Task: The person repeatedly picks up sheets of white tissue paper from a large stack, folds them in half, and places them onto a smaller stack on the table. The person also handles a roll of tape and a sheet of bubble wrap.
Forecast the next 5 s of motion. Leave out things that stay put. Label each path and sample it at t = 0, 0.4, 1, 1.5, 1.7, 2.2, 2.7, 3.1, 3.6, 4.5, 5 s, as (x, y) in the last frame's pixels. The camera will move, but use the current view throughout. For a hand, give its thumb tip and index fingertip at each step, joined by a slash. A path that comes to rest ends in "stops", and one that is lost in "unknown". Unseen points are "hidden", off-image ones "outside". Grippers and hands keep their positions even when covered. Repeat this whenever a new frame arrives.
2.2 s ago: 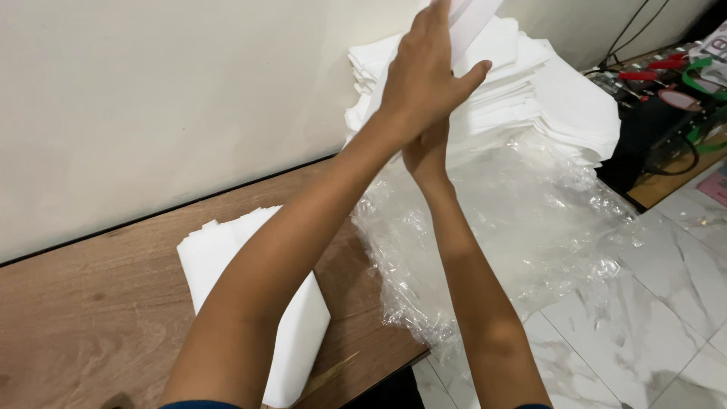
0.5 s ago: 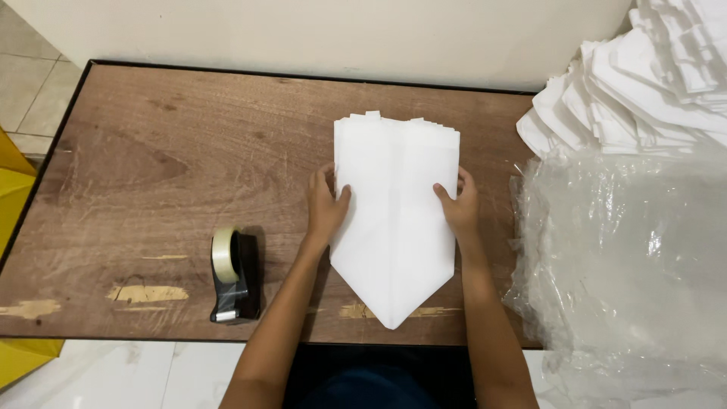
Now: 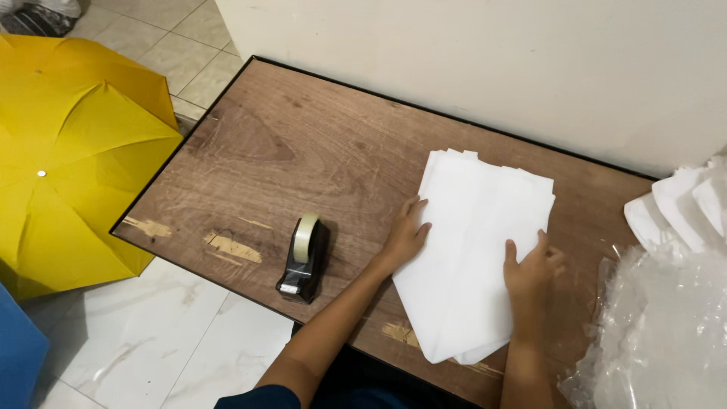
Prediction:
stack of white folded bags: (475, 256) (472, 259) (480, 252) (473, 246) (477, 247) (506, 254) (701, 352) stops
left hand: (428, 222)/(426, 200) (431, 224)/(422, 194) (466, 399)/(509, 358) (472, 337)/(517, 325) (492, 354)/(521, 323) (482, 343)/(489, 305) outside outside outside outside outside
right hand: (511, 244)/(542, 235) (497, 253)/(543, 241) (542, 182)/(546, 167) (514, 178)/(517, 171) (517, 179)/(525, 172) (558, 236)/(599, 235) outside outside outside outside outside

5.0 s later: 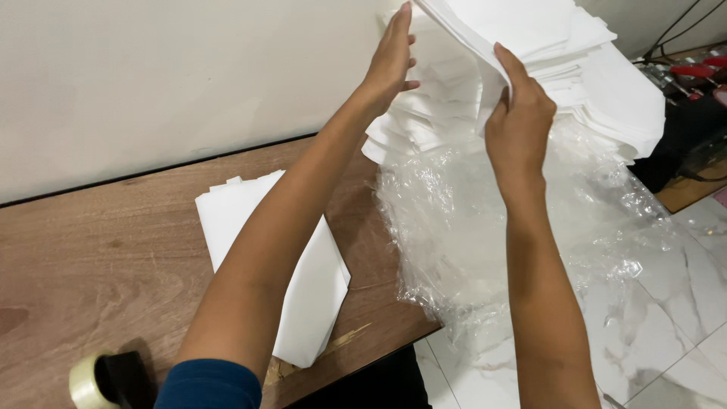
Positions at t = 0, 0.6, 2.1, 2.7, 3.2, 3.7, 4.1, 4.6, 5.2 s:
bunch of white folded bags: (488, 40) (334, 122) (273, 254) hidden hidden hidden hidden hidden hidden
bunch of white folded bags: hidden (477, 35) (477, 35) (477, 35) (494, 34) (513, 37) outside (395, 59) (272, 217)
left hand: (402, 7)/(405, 10) (95, 40)/outside (299, 244)/(272, 220) (450, 82)/(453, 62) (438, 83)/(444, 85) (441, 63)/(441, 37) (362, 35)/outside outside (202, 175)/(194, 155)
right hand: (513, 97)/(500, 49) (416, 180)/(410, 149) (373, 267)/(386, 231) (483, 95)/(476, 56) (479, 80)/(474, 60) (488, 73)/(462, 45) (521, 3)/outside outside (334, 173)/(340, 158)

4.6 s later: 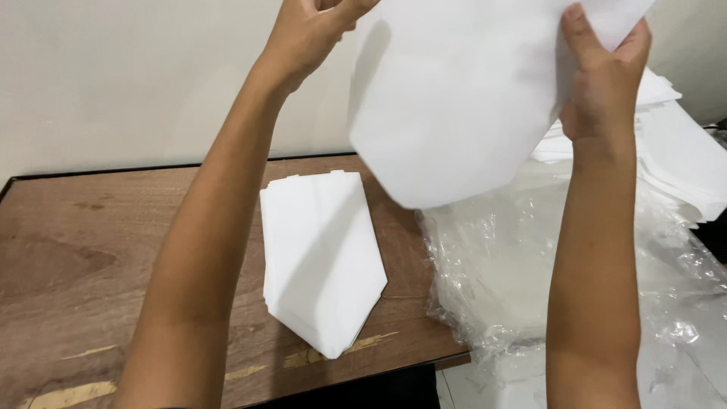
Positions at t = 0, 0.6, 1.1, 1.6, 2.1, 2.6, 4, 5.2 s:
bunch of white folded bags: (466, 85) (333, 208) (339, 263) (318, 249) hidden hidden hidden hidden
left hand: outside (286, 163)/(280, 148) (289, 229)/(271, 221) (325, 355)/(325, 320) (313, 344)/(308, 341) (341, 355)/(340, 333) (331, 314)/(330, 312) (329, 320)/(320, 329)
right hand: (572, 5)/(614, 1) (392, 179)/(397, 170) (373, 260)/(382, 242) (353, 269)/(365, 232) (345, 318)/(329, 308) (341, 281)/(329, 281) (338, 313)/(321, 299) (332, 334)/(327, 305)

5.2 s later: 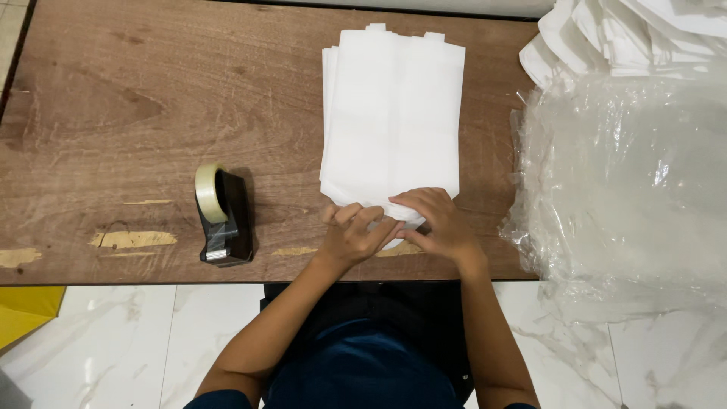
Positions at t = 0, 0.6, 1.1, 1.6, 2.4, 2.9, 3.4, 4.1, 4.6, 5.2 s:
stack of white folded bags: (391, 134) (393, 138) (390, 132) (392, 130) (392, 127) (395, 128) (394, 125) (394, 122) (398, 125) (404, 112)
left hand: (396, 219)/(386, 227) (387, 247)/(381, 235) (392, 215)/(384, 221) (384, 249)/(384, 229) (397, 228)/(392, 227) (392, 227)/(390, 223) (398, 228)/(388, 232) (397, 207)/(390, 209) (396, 248)/(391, 232) (631, 77)/(640, 65)
right hand: (395, 233)/(394, 202) (412, 202)/(405, 193) (402, 228)/(396, 198) (415, 194)/(409, 185) (410, 200)/(402, 185) (422, 192)/(412, 180) (422, 187)/(414, 174) (415, 203)/(408, 184) (392, 220)/(387, 196) (500, 229)/(505, 185)

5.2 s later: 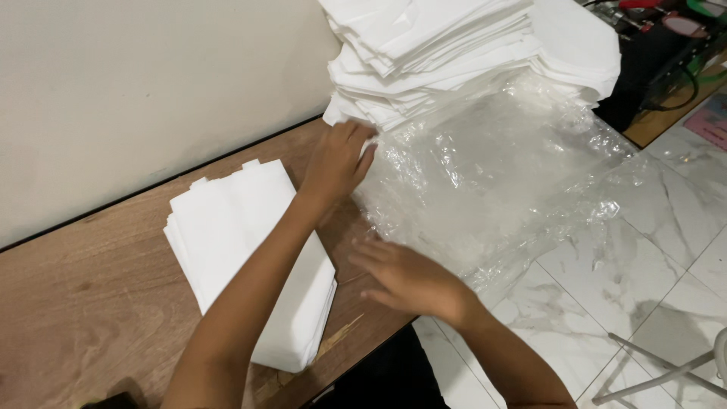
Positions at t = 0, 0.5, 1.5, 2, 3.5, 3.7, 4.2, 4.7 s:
stack of white folded bags: (241, 259) (241, 259) (241, 259) (241, 259) (233, 282) (231, 282) (232, 257) (232, 257)
bunch of white folded bags: (415, 20) (408, 4) outside (345, 50) (241, 275) (243, 278) hidden hidden
left hand: (374, 145)/(375, 135) (379, 89)/(389, 72) (379, 31)/(358, 34) (250, 74)/(231, 46) (222, 261)/(177, 259) (215, 282)/(185, 282) (274, 245)/(244, 221) (350, 138)/(330, 101)
right hand: (363, 296)/(348, 258) (421, 97)/(431, 41) outside outside (292, 253)/(322, 222) (293, 267)/(320, 242) (344, 110)/(366, 80) (408, 82)/(385, 71)

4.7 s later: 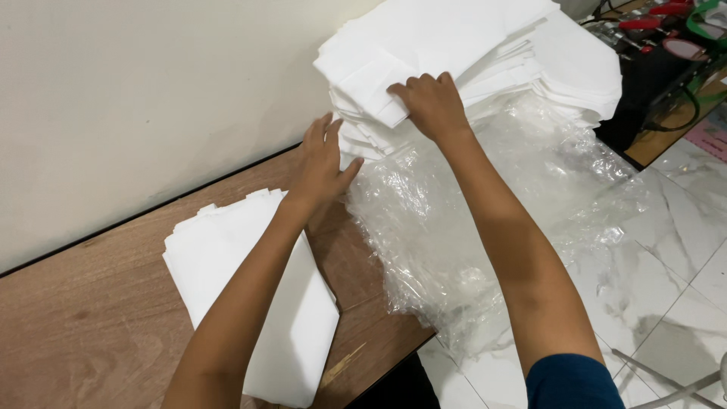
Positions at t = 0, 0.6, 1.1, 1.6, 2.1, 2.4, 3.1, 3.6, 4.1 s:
bunch of white folded bags: (415, 51) (455, 25) (481, 31) (403, 72) (191, 229) (217, 305) (243, 303) (248, 299) hidden
bunch of white folded bags: hidden (385, 96) (371, 80) (373, 81) stops
left hand: (360, 159)/(340, 122) (372, 121)/(327, 142) (363, 88)/(329, 88) (268, 98)/(261, 56) (78, 180)/(101, 152) (126, 210)/(125, 217) (216, 286)/(191, 272) (214, 298)/(184, 284) (293, 223)/(266, 201)
right hand: (417, 102)/(394, 91) (511, 1)/outside outside outside (313, 171)/(297, 160) (301, 290)/(296, 268) (297, 290)/(319, 260) (300, 266)/(316, 243) (311, 197)/(324, 165)

